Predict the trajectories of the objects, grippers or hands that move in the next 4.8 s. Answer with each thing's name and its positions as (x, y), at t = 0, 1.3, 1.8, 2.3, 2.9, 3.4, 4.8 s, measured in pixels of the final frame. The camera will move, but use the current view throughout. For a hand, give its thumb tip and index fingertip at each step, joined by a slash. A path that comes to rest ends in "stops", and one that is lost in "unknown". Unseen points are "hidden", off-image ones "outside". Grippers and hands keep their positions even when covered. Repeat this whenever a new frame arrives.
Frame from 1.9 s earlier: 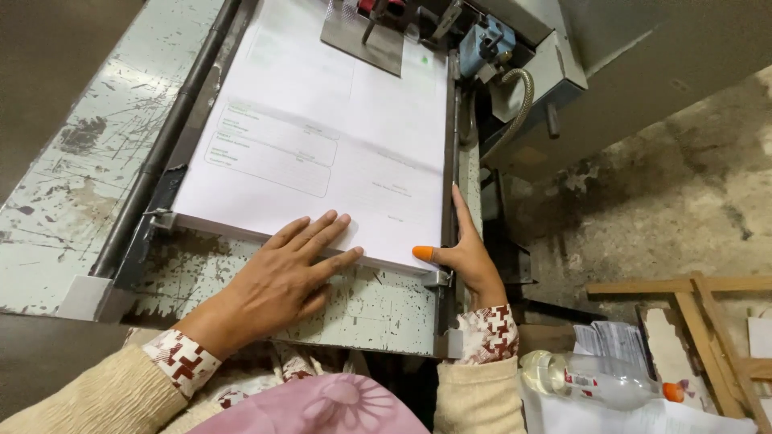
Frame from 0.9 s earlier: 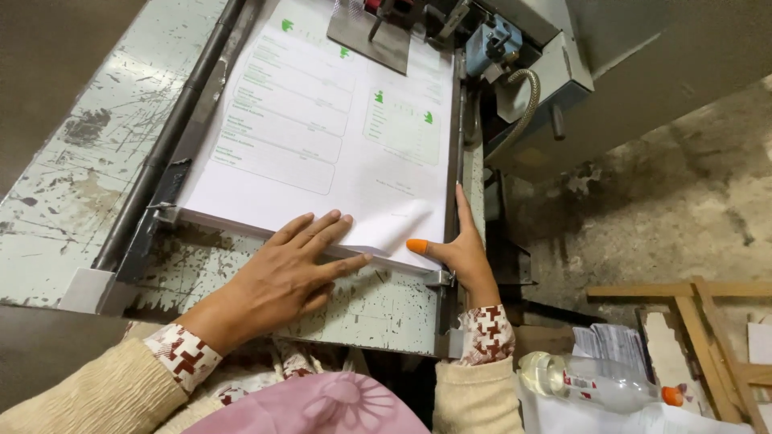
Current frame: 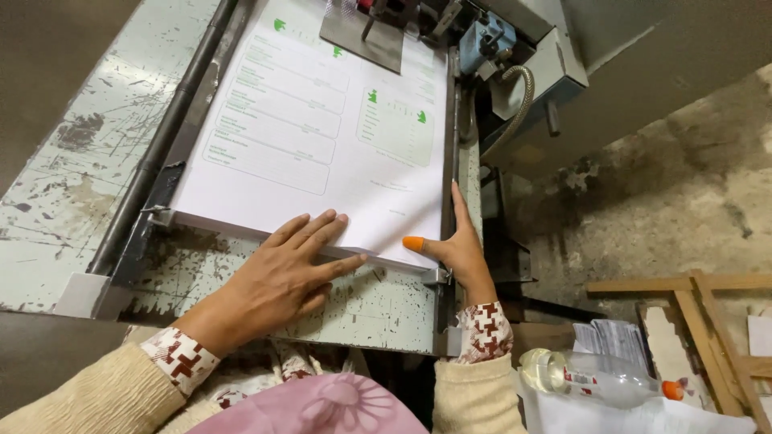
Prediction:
left hand: (326, 287)/(367, 256) (326, 289)/(366, 256) (326, 287)/(367, 252) (329, 286)/(368, 251) (330, 286)/(370, 255) (329, 287)/(371, 254) (342, 290)/(375, 255)

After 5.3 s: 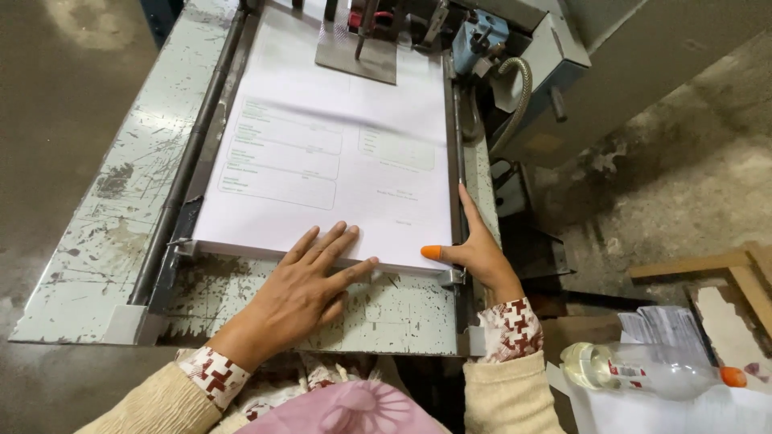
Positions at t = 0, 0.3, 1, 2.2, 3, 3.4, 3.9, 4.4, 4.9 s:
right hand: (424, 247)/(461, 184) (418, 242)/(462, 182) (418, 242)/(462, 182) (424, 249)/(461, 183) (418, 247)/(461, 184) (423, 247)/(460, 183) (415, 243)/(462, 183) (419, 254)/(462, 182) (408, 246)/(458, 175)

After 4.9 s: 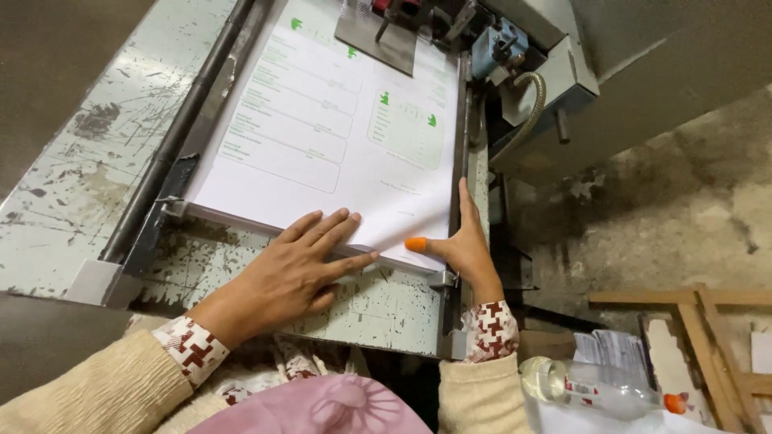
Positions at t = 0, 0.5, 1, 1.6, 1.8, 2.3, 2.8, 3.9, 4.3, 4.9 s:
stack of white paper forms with green print: (345, 125) (328, 125) (333, 124) stops
right hand: (408, 241)/(466, 178) (407, 247)/(447, 169) (405, 249)/(446, 172) (407, 246)/(452, 172) stops

